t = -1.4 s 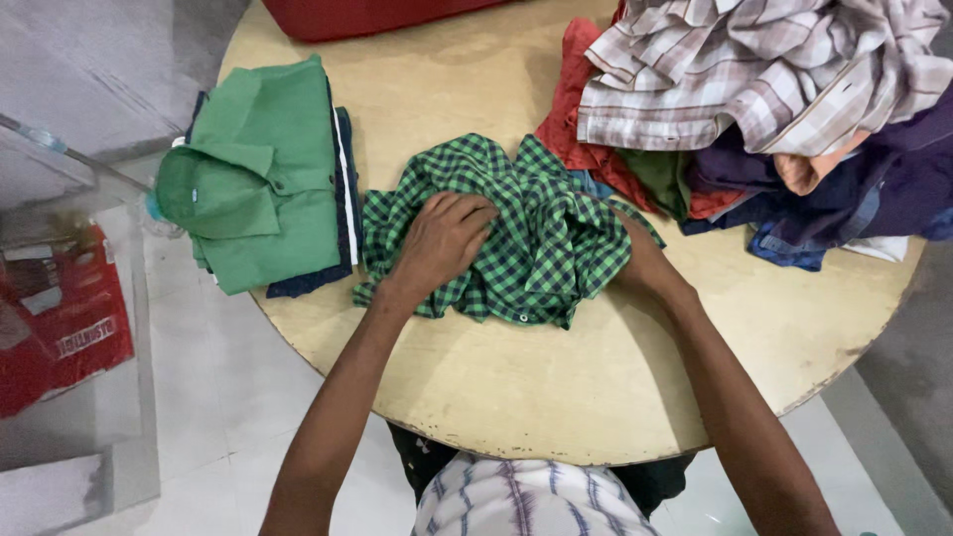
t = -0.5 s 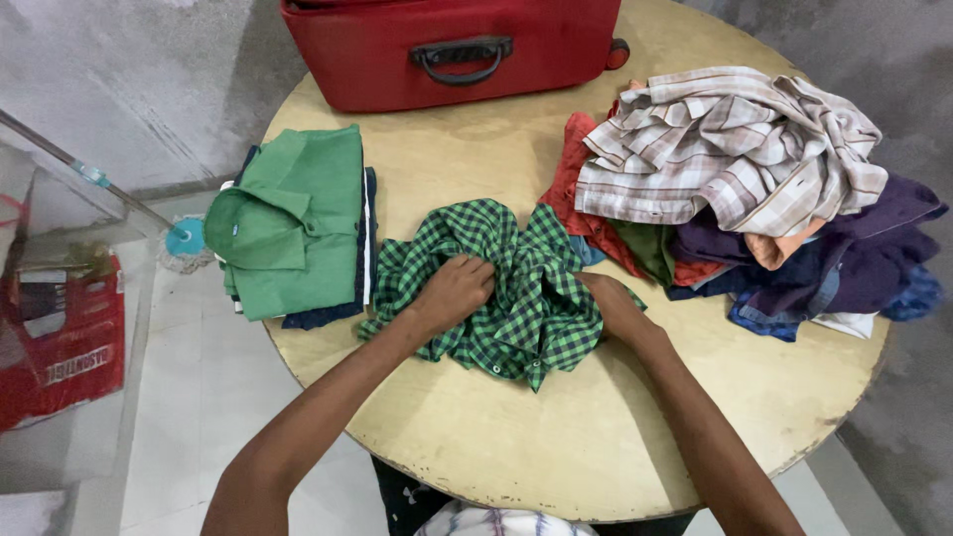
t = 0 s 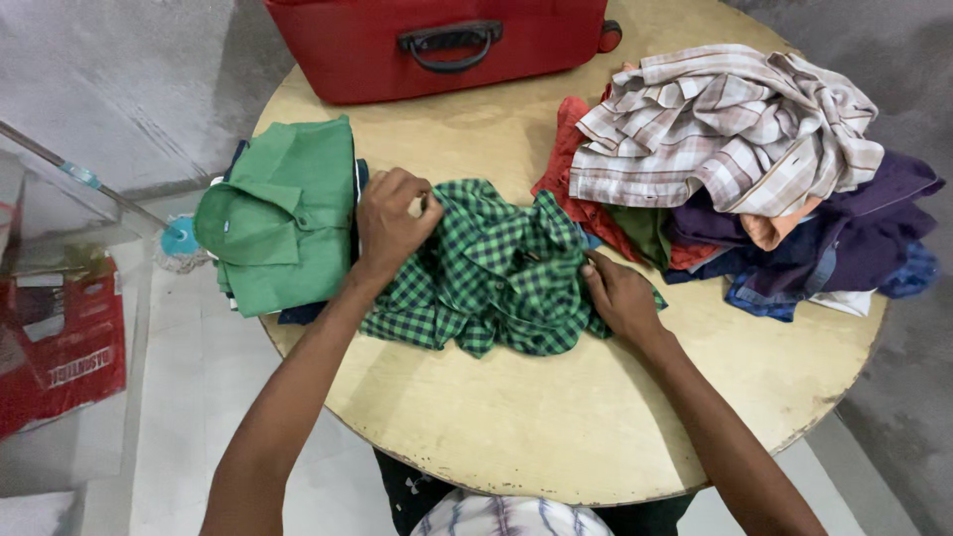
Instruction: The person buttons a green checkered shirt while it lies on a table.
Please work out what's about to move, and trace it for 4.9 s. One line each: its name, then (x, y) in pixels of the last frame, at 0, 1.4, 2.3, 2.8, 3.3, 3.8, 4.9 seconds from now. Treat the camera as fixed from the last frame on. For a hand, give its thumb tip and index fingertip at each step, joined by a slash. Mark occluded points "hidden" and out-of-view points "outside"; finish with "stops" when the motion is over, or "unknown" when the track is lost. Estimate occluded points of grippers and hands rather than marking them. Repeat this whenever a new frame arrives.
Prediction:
green checkered shirt: (484, 271) (489, 283) (534, 214) (568, 199) (572, 205) (573, 279) (479, 309)
left hand: (428, 196)/(424, 192) (362, 145)/(360, 145) (326, 49)/(322, 54) outside outside outside/(166, 8) (391, 187)/(376, 166)
right hand: (584, 271)/(589, 251) (533, 251)/(531, 224) (884, 62)/(869, 68) outside outside outside (591, 257)/(599, 226)

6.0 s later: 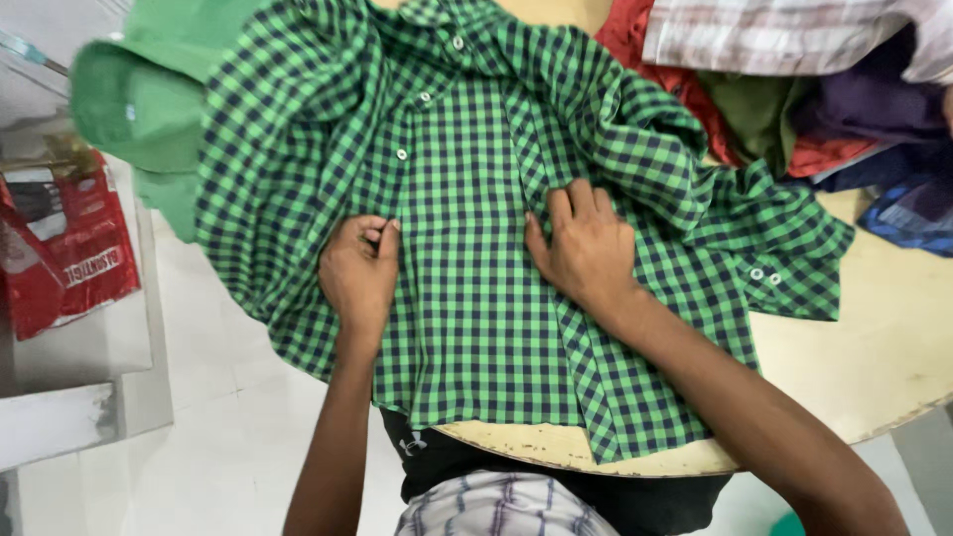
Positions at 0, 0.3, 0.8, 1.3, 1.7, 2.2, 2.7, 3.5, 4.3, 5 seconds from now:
green checkered shirt: (484, 223) (469, 223) (474, 224) (512, 236) (529, 228) (526, 218) (519, 221) stops
left hand: (392, 226)/(380, 229) (386, 231)/(376, 233) (391, 228)/(384, 229) (505, 242)/(503, 241) (521, 227)/(518, 226) (516, 224)/(509, 223) (521, 226)/(517, 219) (526, 233)/(522, 233) stops
right hand: (530, 216)/(555, 206) (536, 204)/(547, 201) (541, 202)/(548, 202) (532, 217)/(547, 204) (545, 205)/(548, 198) (569, 192)/(563, 189) (538, 221)/(541, 218) (545, 228)/(543, 218) (546, 233)/(543, 224) (535, 237)/(540, 224)

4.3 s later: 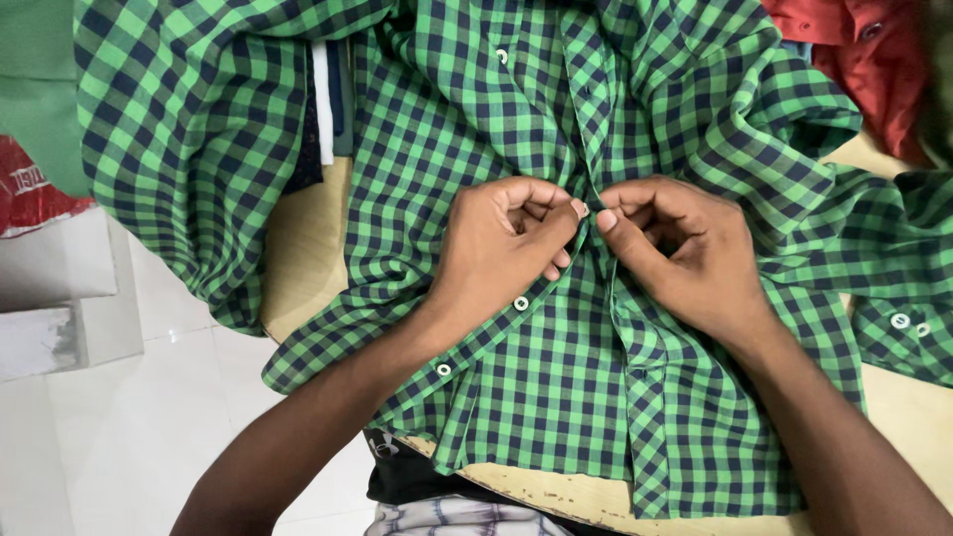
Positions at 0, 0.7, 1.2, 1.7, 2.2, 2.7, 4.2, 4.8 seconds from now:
left hand: (577, 211)/(578, 210) (574, 212)/(582, 207) (570, 212)/(578, 199) (570, 212)/(582, 201) (571, 211)/(575, 202) (572, 206)/(574, 201) (574, 187)/(562, 195) (491, 308)/(480, 292)
right hand: (608, 220)/(605, 203) (592, 223)/(603, 206) (587, 232)/(597, 212) (598, 224)/(601, 215) (599, 218)/(593, 203) (590, 227)/(593, 205) (606, 307)/(618, 292) (604, 319)/(607, 302)

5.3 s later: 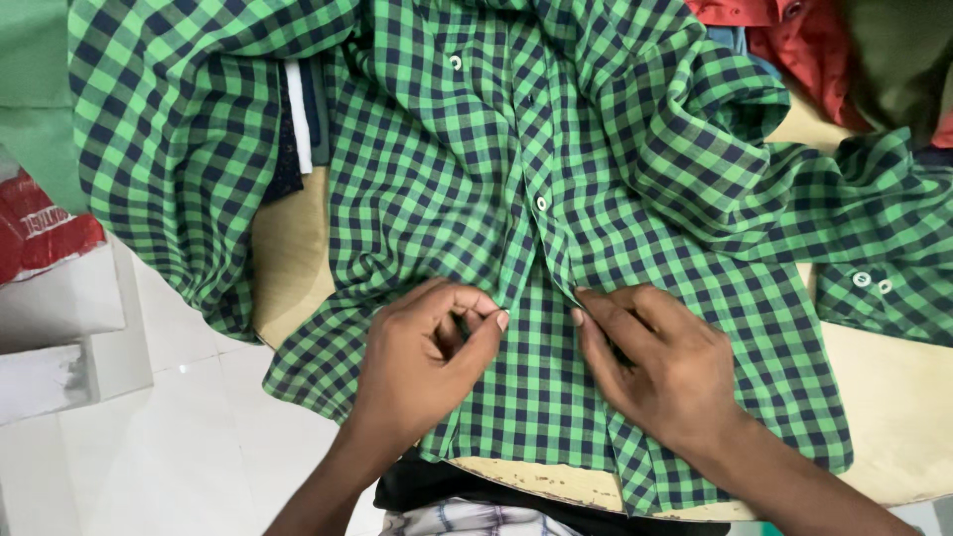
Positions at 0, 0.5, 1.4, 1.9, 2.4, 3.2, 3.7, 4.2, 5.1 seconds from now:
green checkered shirt: (538, 204) (538, 213) (558, 225) (566, 228) (552, 228) (560, 232) (553, 237) (542, 234) (537, 89)
left hand: (499, 322)/(492, 318) (509, 330)/(504, 312) (414, 394)/(409, 384) (505, 470)/(497, 460) (581, 465)/(558, 439) (573, 409)/(561, 396) (596, 418)/(585, 405) (612, 390)/(610, 382) (585, 154)/(585, 149)
right hand: (582, 317)/(584, 298) (595, 311)/(590, 305) (657, 444)/(679, 417) (645, 432)/(666, 411) (632, 419)/(649, 404) (595, 397)/(616, 372) (619, 421)/(627, 394) (639, 400)/(645, 372) (611, 161)/(604, 140)

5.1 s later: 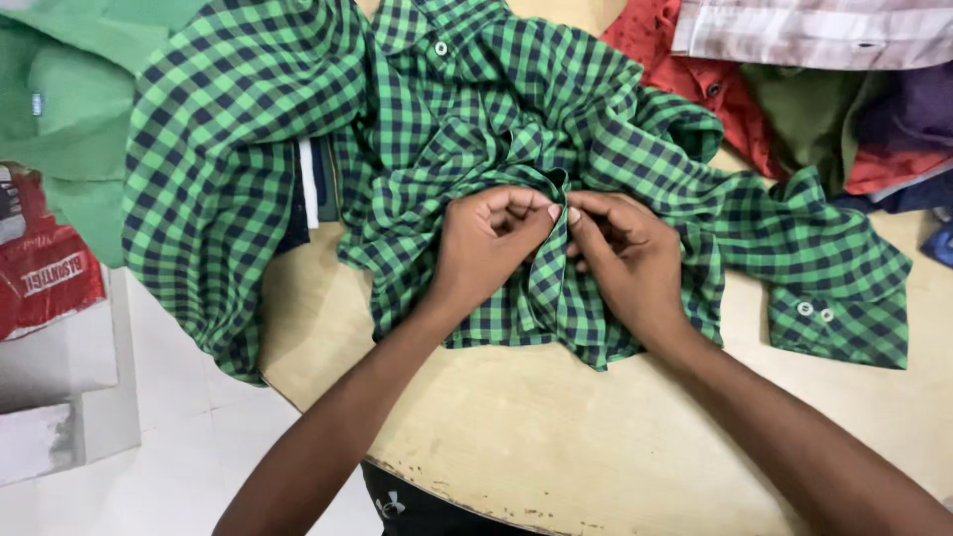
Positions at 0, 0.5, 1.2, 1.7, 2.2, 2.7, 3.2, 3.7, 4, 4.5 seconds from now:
green checkered shirt: (506, 156) (507, 160) (514, 169) stops
left hand: (552, 210)/(552, 206) (541, 219)/(548, 216) (535, 227)/(546, 232) (541, 226)/(547, 227) (546, 232)/(540, 228) (551, 239)/(547, 237) (551, 235)/(556, 238) (551, 235)/(557, 239) stops
right hand: (575, 216)/(568, 197) (569, 230)/(565, 211) (559, 244)/(561, 220) (566, 236)/(566, 218) (579, 242)/(577, 227) (565, 250)/(568, 232) (569, 250)/(569, 225) (585, 245)/(568, 226) (575, 250)/(569, 230) (568, 252)/(569, 231)

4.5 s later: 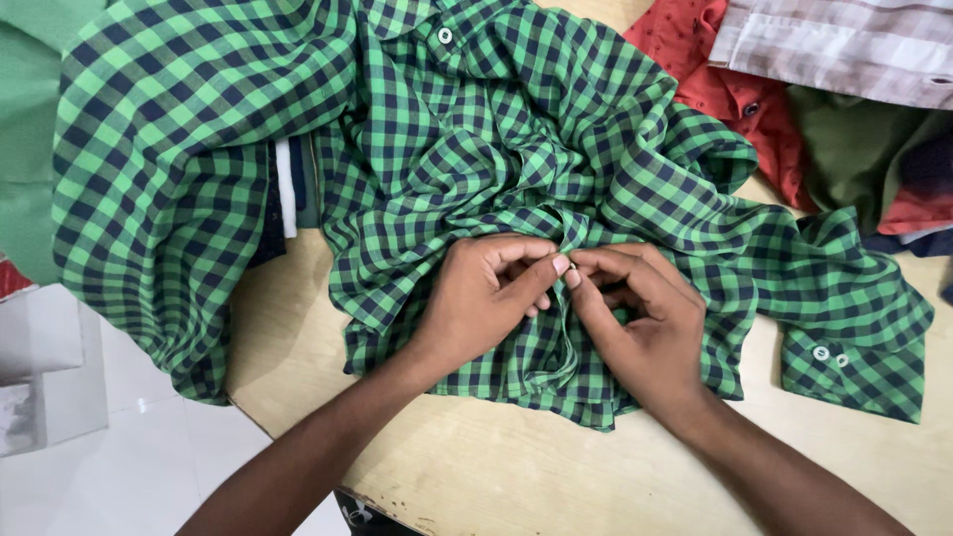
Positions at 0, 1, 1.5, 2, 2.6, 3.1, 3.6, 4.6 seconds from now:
green checkered shirt: (521, 186) (514, 225) (505, 228) (509, 236) (517, 223) (509, 227) stops
left hand: (561, 265)/(569, 267) (563, 340)/(533, 358) (500, 281)/(479, 281) (492, 307)/(473, 294) (501, 293)/(482, 292) (492, 294)/(477, 288) (516, 299)/(525, 280) (526, 293)/(533, 280)
right hand: (576, 279)/(578, 256) (572, 290)/(581, 285) (547, 305)/(559, 271) (533, 321)/(539, 299) (584, 276)/(584, 270) (549, 298)/(550, 285) (555, 289)/(552, 282) (561, 301)/(554, 273)

